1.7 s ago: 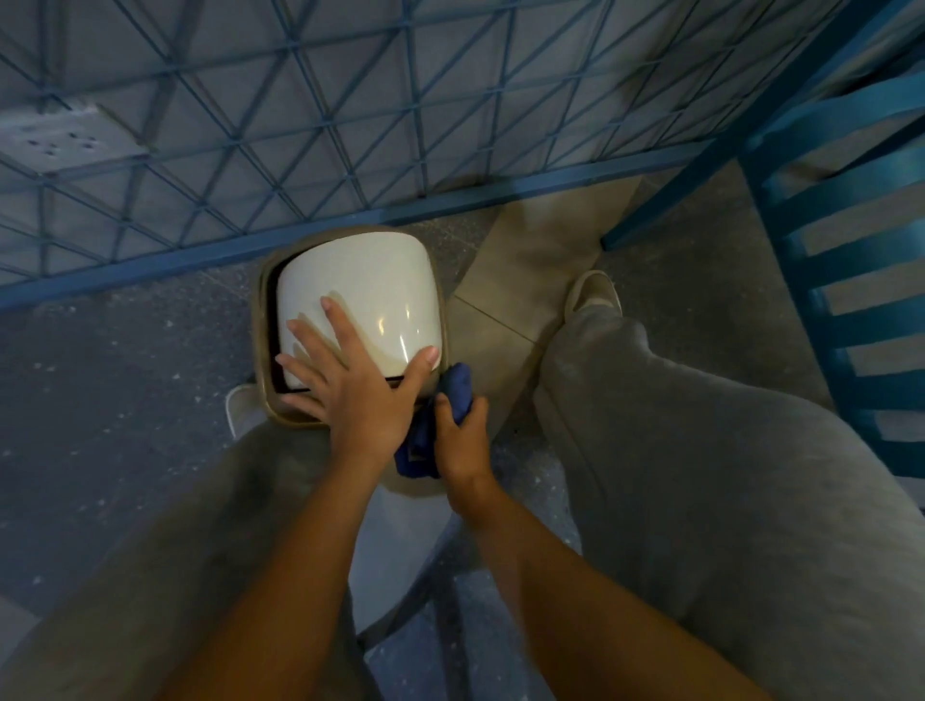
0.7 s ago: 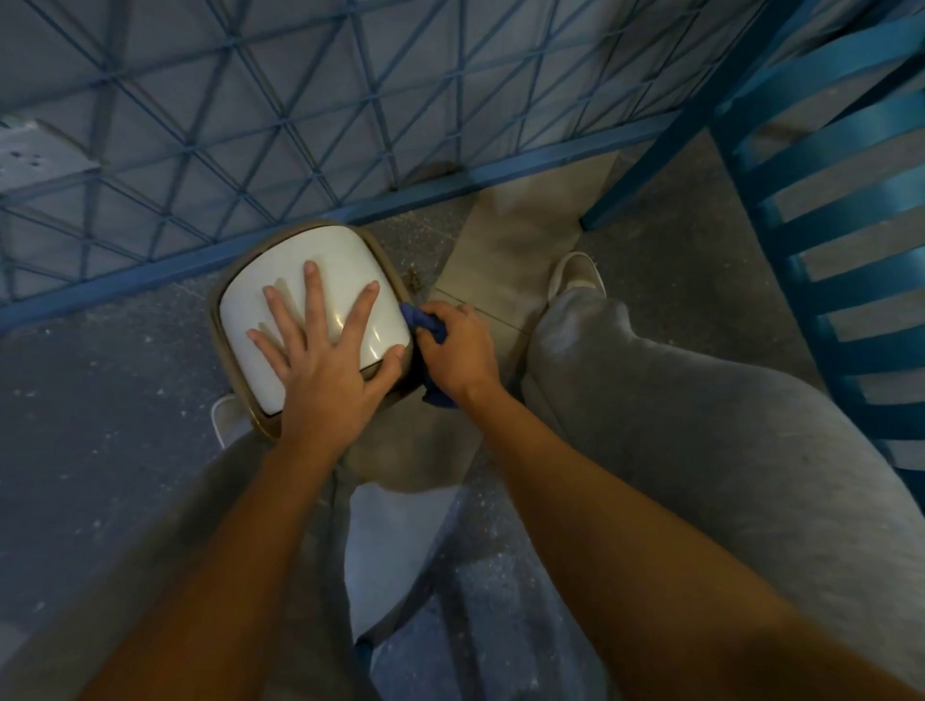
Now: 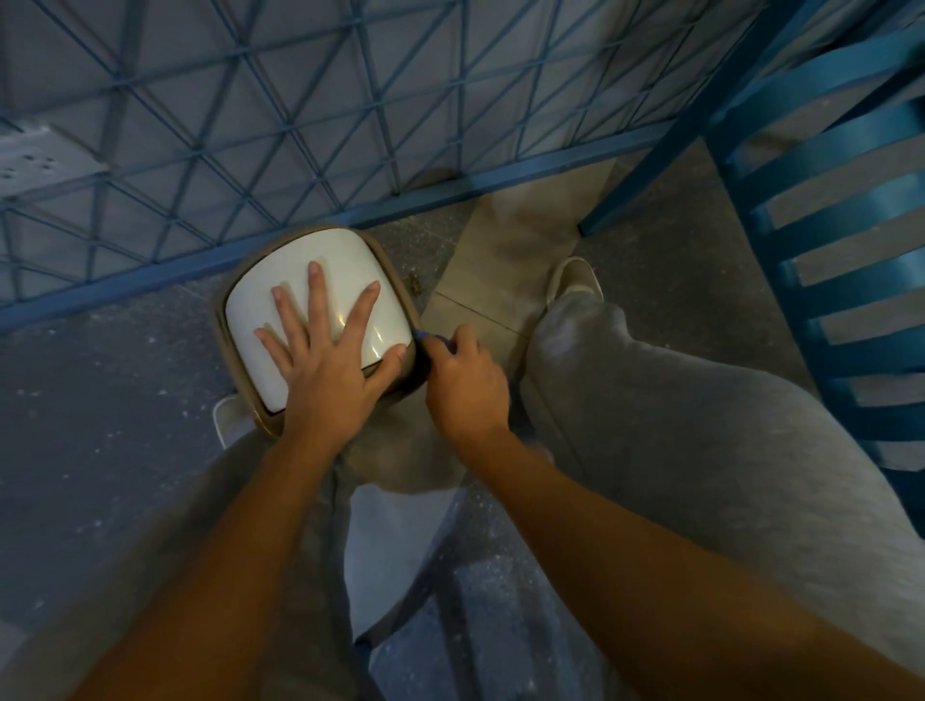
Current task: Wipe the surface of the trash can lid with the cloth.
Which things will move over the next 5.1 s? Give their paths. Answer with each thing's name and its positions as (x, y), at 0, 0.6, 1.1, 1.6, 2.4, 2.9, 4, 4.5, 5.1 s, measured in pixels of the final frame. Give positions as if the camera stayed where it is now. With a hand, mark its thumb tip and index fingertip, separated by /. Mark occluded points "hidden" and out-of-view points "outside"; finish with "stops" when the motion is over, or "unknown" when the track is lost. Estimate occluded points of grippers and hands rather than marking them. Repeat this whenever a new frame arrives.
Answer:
small brown trash can with white lid: (318, 330) (321, 332) (320, 328) (319, 329) (319, 327) (320, 328) (344, 331) (344, 330) (327, 331)
blue cloth: (428, 354) (468, 443) (500, 420) (473, 429) (513, 375) (515, 389) (448, 361) (453, 370) (461, 335)
left hand: (400, 341)/(370, 280) (399, 342)/(371, 278) (400, 345)/(374, 279) (399, 343)/(371, 278) (399, 345)/(374, 281) (400, 347)/(375, 281) (422, 375)/(384, 286) (418, 379)/(385, 290) (393, 383)/(359, 280)
right hand: (437, 359)/(425, 323) (394, 476)/(396, 447) (429, 442)/(428, 418) (406, 447)/(402, 430) (446, 401)/(440, 389) (447, 430)/(437, 407) (439, 321)/(444, 324) (436, 320)/(436, 341) (447, 289)/(444, 292)

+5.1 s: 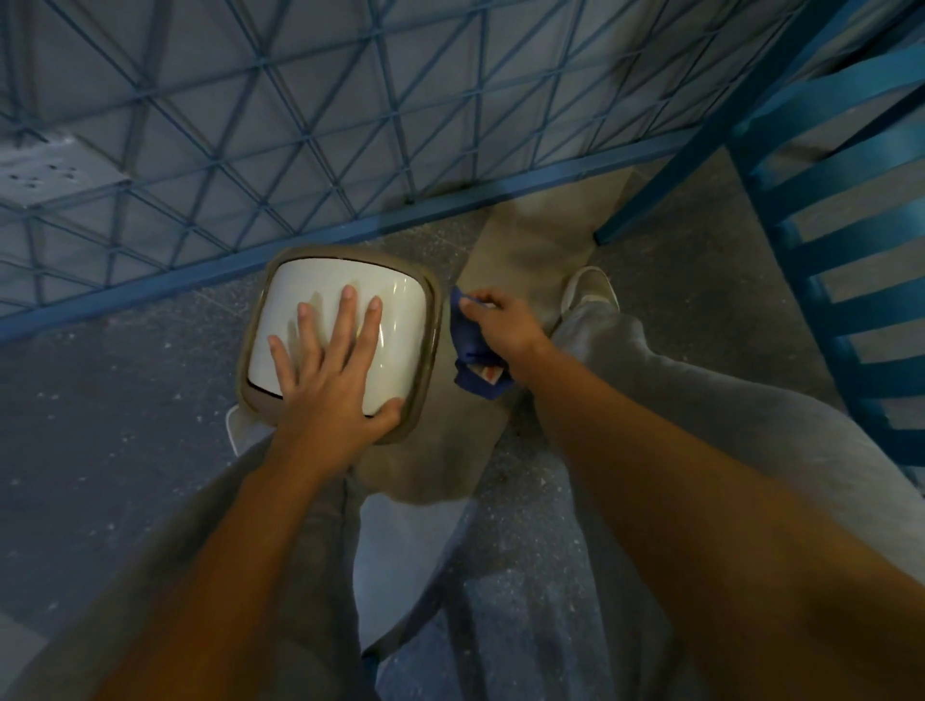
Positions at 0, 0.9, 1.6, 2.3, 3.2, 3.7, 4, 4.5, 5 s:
small brown trash can with white lid: (341, 344) (325, 342) (315, 364) (316, 365) (312, 363) stops
blue cloth: (476, 347) (461, 378) (430, 371) (451, 410) (416, 332) (435, 418) (399, 461) (334, 492) (384, 459)
left hand: (407, 397)/(375, 293) (416, 334)/(348, 263) (412, 413)/(358, 319) (414, 396)/(355, 304) (417, 383)/(352, 293) (423, 384)/(352, 292) (420, 384)/(352, 291) stops
right hand: (462, 300)/(459, 303) (446, 338)/(433, 332) (408, 322)/(402, 333) (428, 372)/(416, 362) (393, 295)/(399, 295) (427, 380)/(432, 382) (420, 412)/(427, 421) (355, 444)/(359, 449) (399, 427)/(404, 434)

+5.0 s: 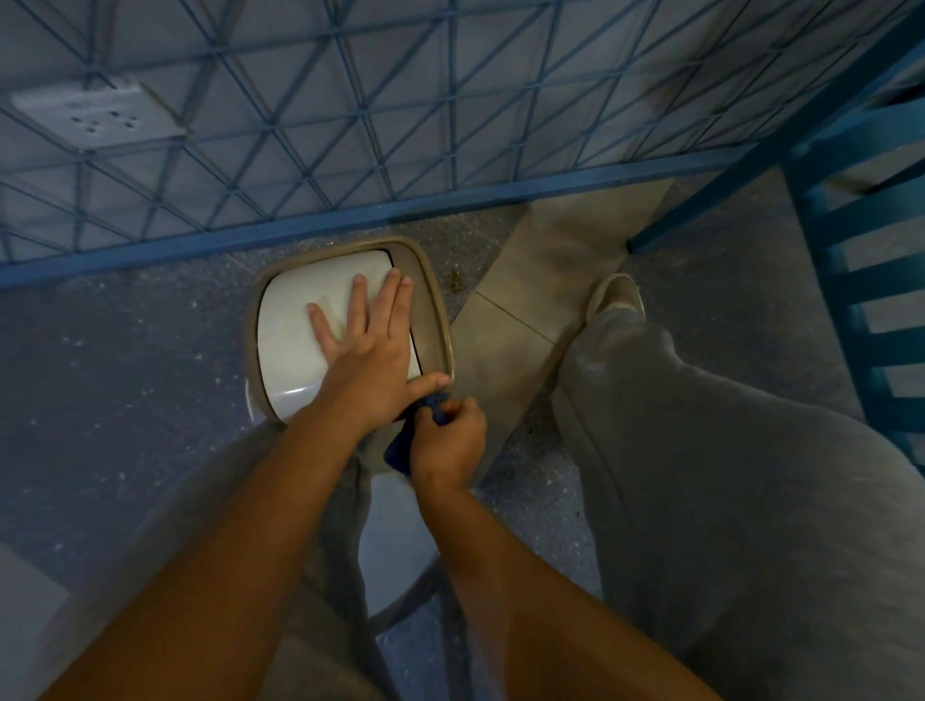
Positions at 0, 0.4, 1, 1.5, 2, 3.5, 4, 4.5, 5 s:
blue cloth: (409, 438) (456, 380) (442, 276) (400, 205) (361, 229) (474, 450) (469, 384) (362, 433) (386, 419)
left hand: (450, 366)/(401, 267) (451, 365)/(402, 266) (450, 361)/(399, 265) (451, 361)/(400, 265) (446, 366)/(401, 266) (447, 364)/(401, 259) (516, 379)/(460, 324) (344, 432)/(306, 440) (385, 410)/(338, 408)
right hand: (426, 408)/(433, 415) (454, 375)/(456, 372) (424, 243)/(427, 240) (361, 213)/(356, 201) (360, 219)/(361, 205) (454, 420)/(464, 418) (480, 362)/(446, 366) (369, 330)/(363, 265) (343, 356)/(329, 286)

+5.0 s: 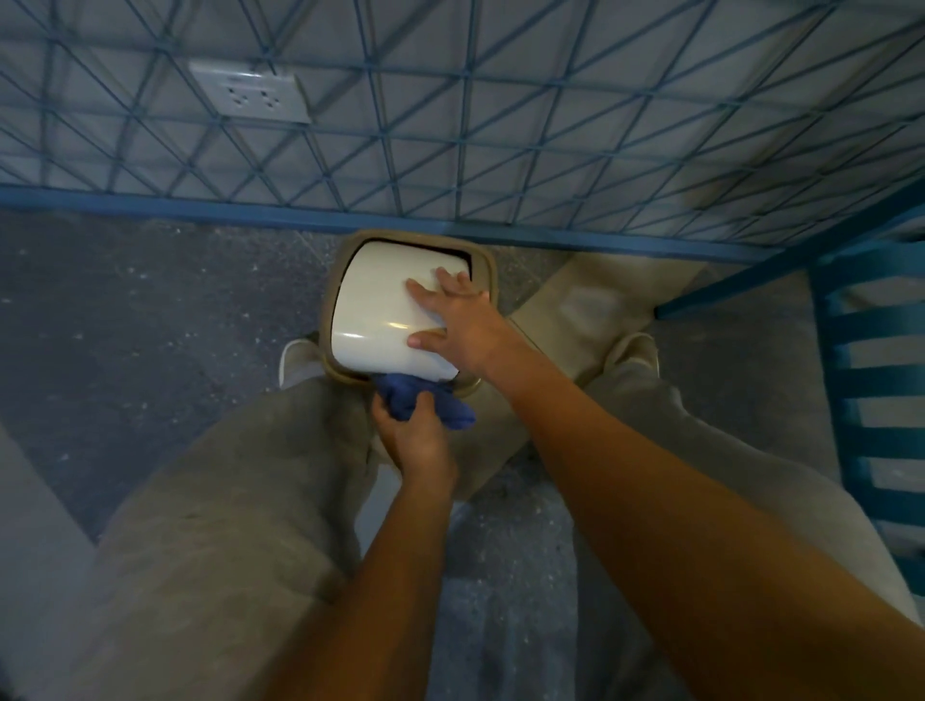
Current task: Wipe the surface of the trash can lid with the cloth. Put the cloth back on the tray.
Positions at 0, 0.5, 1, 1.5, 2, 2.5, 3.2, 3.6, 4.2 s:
small brown trash can with white lid: (409, 312) (413, 315) (447, 346) (441, 325) (468, 292) (484, 296) (487, 283) stops
blue cloth: (425, 400) (484, 427) (499, 459) (489, 431) (405, 370) (392, 340) (520, 393) (831, 426) outside
left hand: (428, 392)/(384, 382) (473, 414)/(449, 402) (499, 433)/(508, 426) (477, 416)/(448, 397) (408, 349)/(392, 303) (409, 324)/(407, 272) (533, 401)/(500, 316) (830, 464)/(874, 371) outside
right hand: (410, 334)/(410, 274) (409, 336)/(417, 275) (409, 334)/(463, 273) (435, 240)/(452, 239) (545, 254)/(540, 260) (557, 303)/(557, 289) (577, 320)/(581, 292) outside/(809, 335) outside

